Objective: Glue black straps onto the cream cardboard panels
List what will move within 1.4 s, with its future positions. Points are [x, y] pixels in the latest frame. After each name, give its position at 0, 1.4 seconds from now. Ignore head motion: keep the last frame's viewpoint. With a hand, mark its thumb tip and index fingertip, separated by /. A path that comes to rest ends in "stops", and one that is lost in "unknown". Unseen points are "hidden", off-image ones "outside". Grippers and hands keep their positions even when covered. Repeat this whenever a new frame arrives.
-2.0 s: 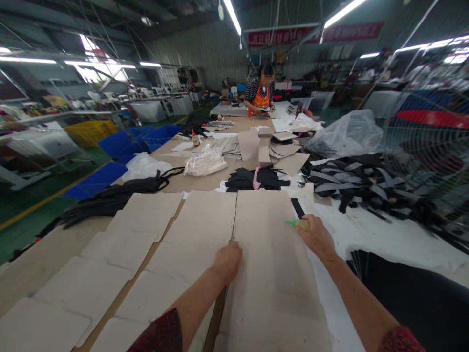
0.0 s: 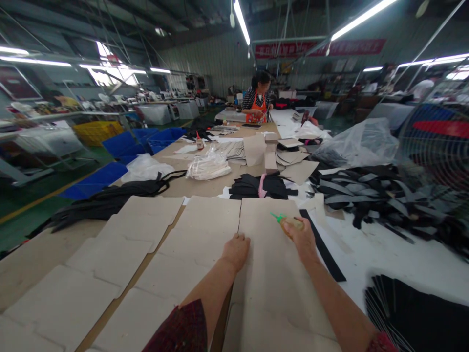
glue bottle with green nozzle: [292, 223] [285, 215]
right hand: [286, 223]/[292, 219] [278, 216]/[284, 210]

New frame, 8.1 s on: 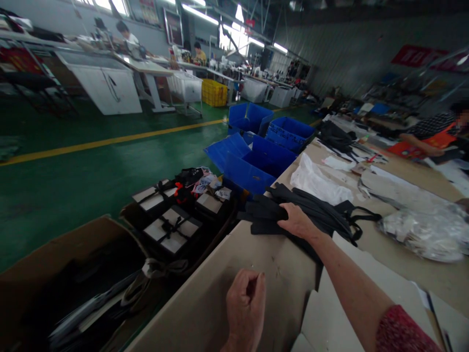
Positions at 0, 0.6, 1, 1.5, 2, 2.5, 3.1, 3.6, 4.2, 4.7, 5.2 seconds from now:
bunch of black straps: hidden [291, 207] [296, 209] [400, 183] outside hidden hidden hidden hidden hidden hidden
left hand: [261, 275]/[262, 288] [264, 276]/[264, 289] [264, 276]/[265, 289] [261, 272]/[260, 282] outside unknown
right hand: [282, 219]/[279, 206] [279, 219]/[279, 208] [282, 214]/[281, 205] [361, 176]/[361, 180] outside unknown

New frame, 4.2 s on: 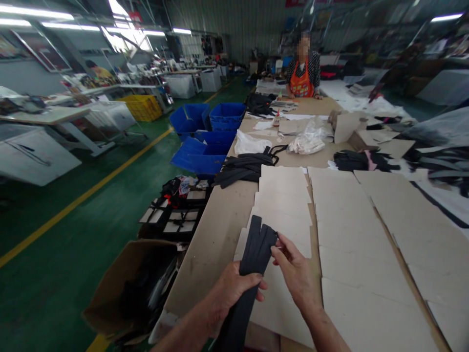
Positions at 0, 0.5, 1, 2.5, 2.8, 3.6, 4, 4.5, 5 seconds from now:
bunch of black straps: [249, 279] [250, 284] [231, 298] [222, 274] [223, 272] [225, 271] [226, 271] [229, 272] [230, 273]
black strap: hidden [269, 244] [261, 277] [268, 293] [268, 290] [269, 286] [269, 286] [272, 291] [271, 290]
left hand: [265, 276]/[262, 274] [264, 285]/[262, 285] [252, 293]/[250, 289] [234, 285]/[231, 278] [235, 281]/[233, 275] [235, 276]/[234, 269] [236, 276]/[234, 270] [234, 283]/[236, 280] [234, 281]/[236, 274]
right hand: [274, 245]/[275, 234] [272, 253]/[274, 241] [282, 270]/[286, 274] [305, 305]/[307, 302] [305, 302]/[306, 300] [305, 300]/[306, 295] stops

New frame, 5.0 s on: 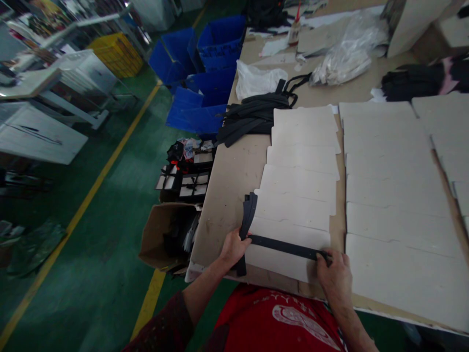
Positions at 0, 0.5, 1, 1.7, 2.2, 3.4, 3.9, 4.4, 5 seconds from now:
bunch of black straps: [244, 233] [247, 233] [254, 235] [253, 234] [254, 233] [188, 247] [242, 248] [253, 237] [261, 235]
black strap: [287, 247] [288, 247] [288, 247] [291, 247] [291, 247] [238, 256] stops
cream cardboard panel: [285, 257] [285, 257] [285, 257] [285, 257] [289, 258] [236, 261] stops
left hand: [249, 239]/[250, 233] [249, 238]/[248, 232] [256, 238]/[254, 237] [256, 239]/[254, 236] [259, 244]/[251, 235] [201, 243]/[200, 255] [253, 262]/[252, 261] [265, 241]/[266, 245] [272, 239]/[273, 248]
right hand: [320, 254]/[323, 251] [320, 255]/[322, 251] [319, 254]/[316, 251] [321, 258]/[322, 254] [322, 262]/[326, 255] [276, 262]/[273, 261] [276, 226]/[279, 212] [281, 218]/[284, 204] [285, 217]/[285, 201]

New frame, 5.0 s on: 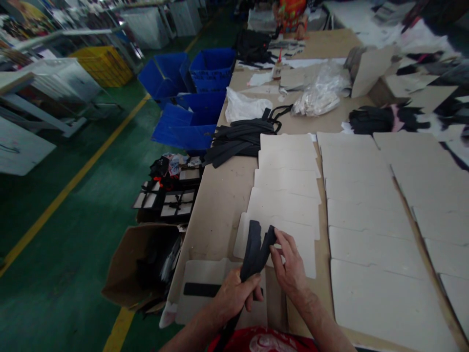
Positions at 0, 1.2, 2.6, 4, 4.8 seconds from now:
bunch of black straps: [249, 269] [221, 256] [239, 228] [242, 223] [241, 223]
black strap: [266, 246] [269, 263] [277, 239] stops
left hand: [261, 274]/[262, 283] [232, 269]/[233, 262] [246, 233]/[245, 230] [244, 229]/[244, 227] [244, 229]/[242, 226]
right hand: [274, 248]/[273, 231] [305, 264]/[302, 263] [308, 246]/[309, 243] stops

